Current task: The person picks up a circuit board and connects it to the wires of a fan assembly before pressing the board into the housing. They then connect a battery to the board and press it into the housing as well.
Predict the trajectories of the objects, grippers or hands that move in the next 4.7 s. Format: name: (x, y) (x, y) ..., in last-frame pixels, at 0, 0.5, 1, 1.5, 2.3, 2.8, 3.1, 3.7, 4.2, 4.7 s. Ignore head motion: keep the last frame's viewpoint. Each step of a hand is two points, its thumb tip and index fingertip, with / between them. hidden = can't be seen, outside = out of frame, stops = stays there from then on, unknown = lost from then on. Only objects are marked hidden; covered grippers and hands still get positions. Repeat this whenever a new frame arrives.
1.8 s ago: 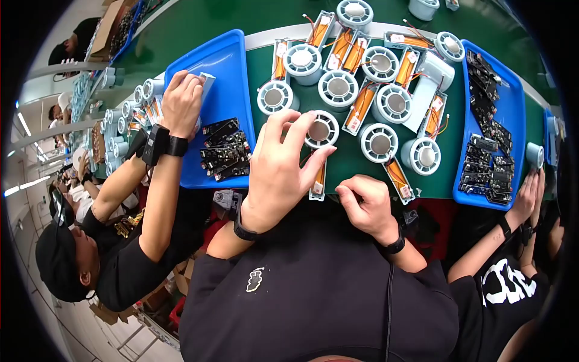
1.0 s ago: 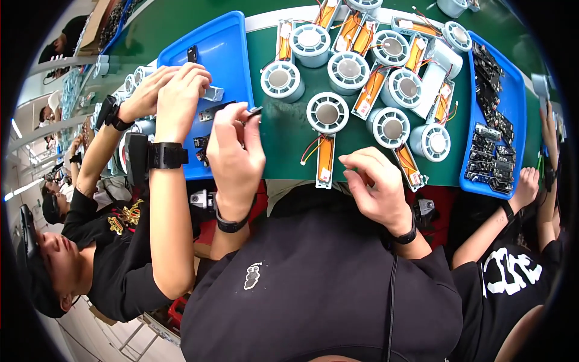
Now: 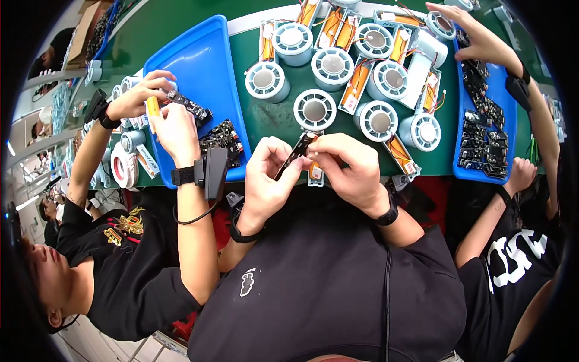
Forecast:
narrow black circuit board: (295, 156) (297, 165) (299, 158) (288, 164) (294, 156) (301, 159) (301, 161) (301, 169) (284, 159) (284, 147)
left hand: (296, 161)/(290, 151) (301, 180)/(301, 143) (298, 170)/(298, 143) (288, 170)/(285, 144) (294, 163)/(290, 139) (301, 168)/(302, 145) (301, 171)/(306, 150) (304, 177)/(310, 159) (290, 166)/(291, 148) (290, 156)/(290, 137)
right hand: (315, 153)/(314, 146) (313, 159)/(311, 154) (309, 157)/(308, 151) (300, 159)/(302, 152) (300, 162)/(304, 156) (311, 154)/(308, 151) (307, 156)/(314, 150) (310, 152)/(329, 145) (319, 151)/(326, 148) (323, 159)/(324, 158)

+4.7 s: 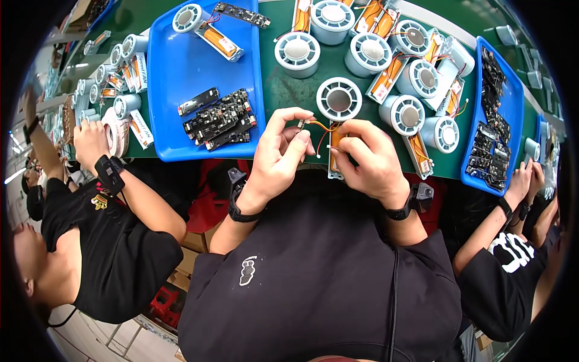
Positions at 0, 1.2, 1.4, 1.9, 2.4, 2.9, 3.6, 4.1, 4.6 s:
narrow black circuit board: (300, 127) (300, 125) (300, 126) (322, 145) (324, 144) (327, 146) (323, 143) (328, 144) (330, 141)
left hand: (306, 136)/(308, 117) (306, 133)/(307, 113) (305, 136)/(307, 116) (315, 150)/(327, 135) (320, 151)/(331, 131) (323, 152)/(332, 137) (315, 146)/(325, 136) (318, 154)/(333, 130) (326, 153)/(338, 126)
right hand: (341, 145)/(344, 144) (325, 156)/(320, 146) (325, 157)/(323, 147) (343, 140)/(341, 130) (342, 144)/(335, 131) (340, 145)/(336, 133) (337, 149)/(335, 125) (346, 141)/(343, 135) (345, 143)/(345, 137)

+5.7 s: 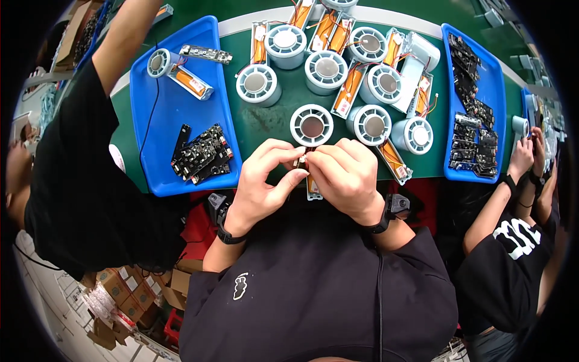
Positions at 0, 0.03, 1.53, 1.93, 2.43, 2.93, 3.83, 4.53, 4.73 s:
light blue fan assembly with orange battery: (312, 135) (312, 135) (312, 135) (312, 135) (312, 135) (312, 135) (306, 148) (296, 149) (294, 147)
narrow black circuit board: (300, 161) (301, 162) (301, 171) (301, 173) (311, 168) (303, 172) (329, 163) (325, 148) (324, 150)
left hand: (302, 174)/(303, 154) (302, 174)/(303, 154) (299, 184)/(304, 165) (301, 186)/(306, 167) (301, 178)/(305, 160) (314, 181)/(309, 161) (302, 158)/(312, 155) (305, 152)/(307, 146) (297, 152)/(302, 143)
right hand: (313, 159)/(313, 155) (313, 159)/(313, 155) (312, 164)/(313, 165) (311, 165)/(313, 159) (321, 167)/(324, 156) (325, 169)/(336, 162) (331, 177)/(336, 168) (333, 159)/(325, 140) (331, 162)/(325, 140)

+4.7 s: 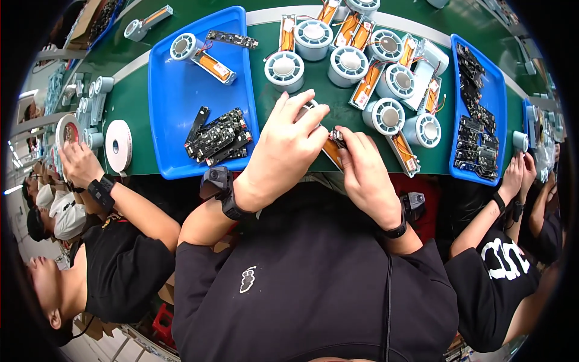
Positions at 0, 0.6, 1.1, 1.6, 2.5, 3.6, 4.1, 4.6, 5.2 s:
light blue fan assembly with orange battery: (317, 127) (322, 121) (329, 128) (324, 134) outside outside stops
narrow black circuit board: (337, 138) (345, 136) (350, 144) (349, 154) outside hidden hidden outside outside
light blue fan assembly with orange battery: (285, 62) (285, 62) (285, 62) (285, 62) (285, 62) (340, 127) (332, 111) stops
narrow black circuit board: (198, 122) (198, 122) (198, 122) (198, 122) (198, 122) (198, 122) (196, 120) (173, 107) (257, 141)
left hand: (312, 139)/(318, 130) (304, 139)/(311, 132) (300, 136)/(304, 134) (301, 142)/(302, 142) (305, 3)/outside (324, 126)/(346, 120) (193, 120)/(192, 107) (175, 110)/(167, 97) (265, 142)/(250, 100)
right hand: (344, 151)/(339, 129) (336, 150)/(340, 130) (325, 153)/(324, 140) (336, 156)/(331, 132) (343, 151)/(337, 143) outside (441, 326)/(438, 336) (303, 158)/(330, 141) (327, 157)/(333, 143)

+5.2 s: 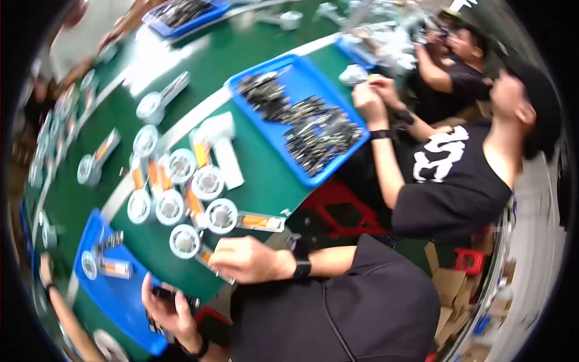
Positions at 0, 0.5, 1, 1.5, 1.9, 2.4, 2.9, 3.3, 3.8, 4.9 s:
narrow black circuit board: (172, 296) (186, 277) (181, 274) (186, 275) (188, 274) (192, 270) (186, 278) (192, 281) (190, 288) (179, 278)
light blue fan assembly with orange battery: (232, 218) (232, 218) (232, 218) (232, 218) (232, 218) (232, 218) (232, 218) (232, 218) (232, 218) (238, 148)
left hand: (179, 291)/(148, 274) (203, 281)/(192, 281) (202, 276)/(194, 269) (208, 279)/(200, 262) (202, 277)/(201, 264) (197, 272)/(193, 262) (205, 273)/(200, 263) (210, 278)/(209, 269) (214, 284)/(208, 272) (202, 270)/(189, 255)
right hand: (220, 269)/(212, 260) (232, 250)/(225, 248) (215, 263)/(207, 257) (210, 263)/(202, 260) (207, 266)/(204, 263) (208, 266)/(204, 262) (207, 265)/(205, 261) (213, 266)/(214, 260) (235, 248)/(231, 236) (250, 173)/(250, 151)

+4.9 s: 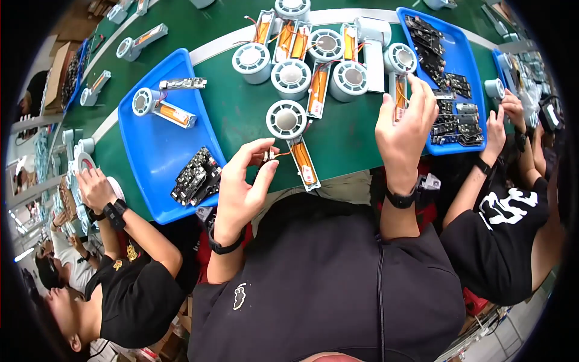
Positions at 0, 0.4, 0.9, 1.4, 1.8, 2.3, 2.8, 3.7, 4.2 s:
narrow black circuit board: (262, 157) (259, 157) (278, 159) (282, 160) (278, 162) (284, 163) (287, 159) stops
left hand: (275, 164)/(271, 141) (269, 163)/(263, 138) (280, 171)/(279, 149) (282, 169)/(282, 149) (285, 168)/(279, 147) (287, 173)/(283, 151) (289, 171)/(285, 148) (292, 168)/(290, 148) (291, 164)/(290, 148)
right hand: (386, 99)/(401, 80) (310, 174)/(297, 164) (297, 148)/(293, 138) (292, 149)/(285, 140) (293, 153)/(288, 149) (296, 160)/(293, 158) (302, 158)/(298, 154) (298, 160)/(293, 153) (297, 158)/(298, 142)

